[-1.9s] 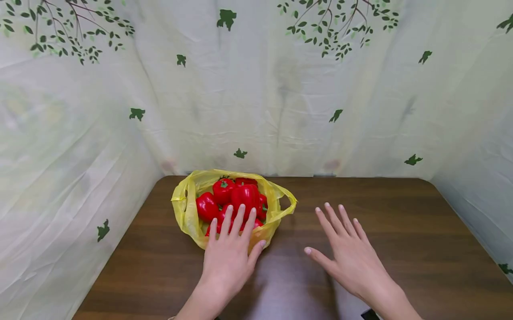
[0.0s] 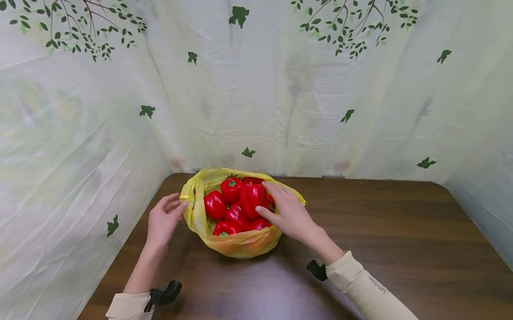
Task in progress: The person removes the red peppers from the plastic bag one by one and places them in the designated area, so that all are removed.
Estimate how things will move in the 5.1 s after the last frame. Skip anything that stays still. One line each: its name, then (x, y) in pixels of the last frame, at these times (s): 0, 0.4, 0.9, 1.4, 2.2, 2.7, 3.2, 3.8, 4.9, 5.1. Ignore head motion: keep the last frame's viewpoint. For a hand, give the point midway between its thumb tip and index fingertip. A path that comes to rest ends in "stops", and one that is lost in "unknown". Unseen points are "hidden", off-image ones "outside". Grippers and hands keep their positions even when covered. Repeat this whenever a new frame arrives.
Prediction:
red bell pepper: (252, 200) (253, 200) (252, 198) (255, 199) (276, 197) (306, 188) (321, 189) (321, 196) stops
right hand: (252, 197) (247, 195) (245, 194) (247, 193) (271, 194) (301, 186) (315, 188) (316, 196) (312, 192) (307, 190)

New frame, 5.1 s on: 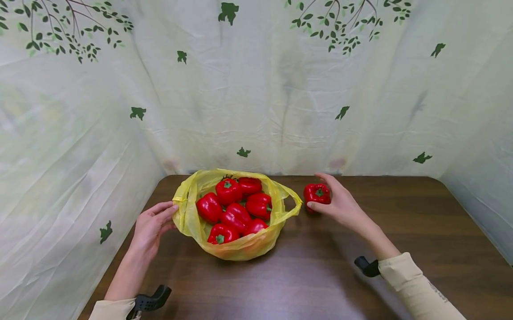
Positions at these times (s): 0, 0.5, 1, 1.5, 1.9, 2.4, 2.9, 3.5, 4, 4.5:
red bell pepper: (259, 205) (259, 205) (259, 205) (259, 205) (258, 204) (259, 205) (260, 201) (262, 199) (277, 199) (299, 195)
right hand: (303, 189) (278, 195) (257, 201) (254, 204) (253, 206) (255, 206) (255, 203) (256, 200) (269, 200) (290, 196)

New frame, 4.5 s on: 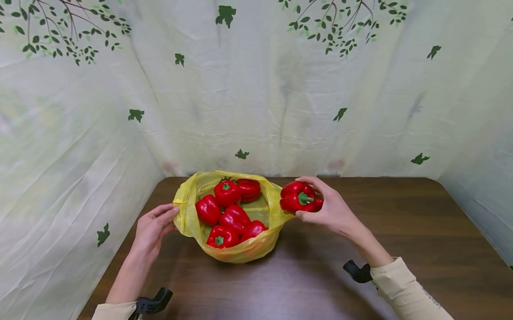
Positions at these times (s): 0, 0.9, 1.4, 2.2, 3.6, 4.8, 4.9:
red bell pepper: (297, 197) (346, 189) (347, 197) (342, 200) stops
right hand: (289, 198) (334, 187) (336, 195) (329, 198) (296, 194) (248, 227) (248, 227)

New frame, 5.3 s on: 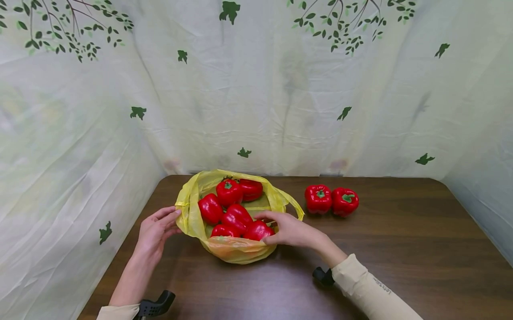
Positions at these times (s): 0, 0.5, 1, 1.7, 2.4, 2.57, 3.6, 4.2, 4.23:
red bell pepper: (258, 232) (259, 233) (262, 228) (273, 226) (291, 226) (299, 223) (340, 220) (371, 225) (373, 225)
right hand: (251, 229) (252, 232) (255, 225) (264, 222) (284, 224) (292, 223) (336, 222) (366, 224) (367, 224)

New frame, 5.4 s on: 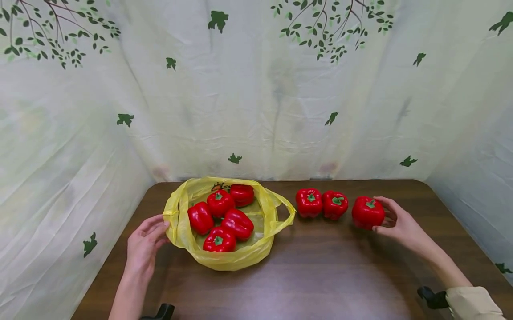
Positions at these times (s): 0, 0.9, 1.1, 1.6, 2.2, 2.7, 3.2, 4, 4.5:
right hand: (364, 212) (360, 205) (360, 205) (357, 205) (357, 197) (332, 197) (300, 202) (252, 215) (235, 219)

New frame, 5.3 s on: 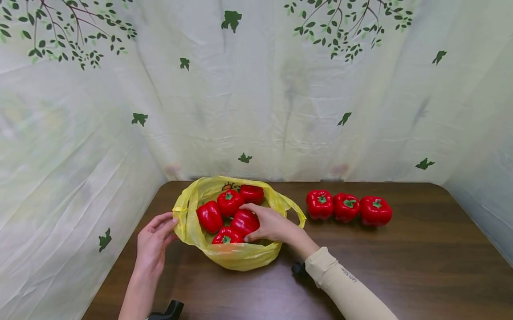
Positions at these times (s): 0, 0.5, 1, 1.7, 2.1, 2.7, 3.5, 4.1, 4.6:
red bell pepper: (245, 222) (249, 218) (255, 213) (280, 211) (311, 205) (353, 200) (400, 199) (417, 203) (411, 210)
right hand: (235, 223) (239, 219) (249, 213) (277, 213) (308, 208) (350, 203) (397, 204) (416, 205) (405, 209)

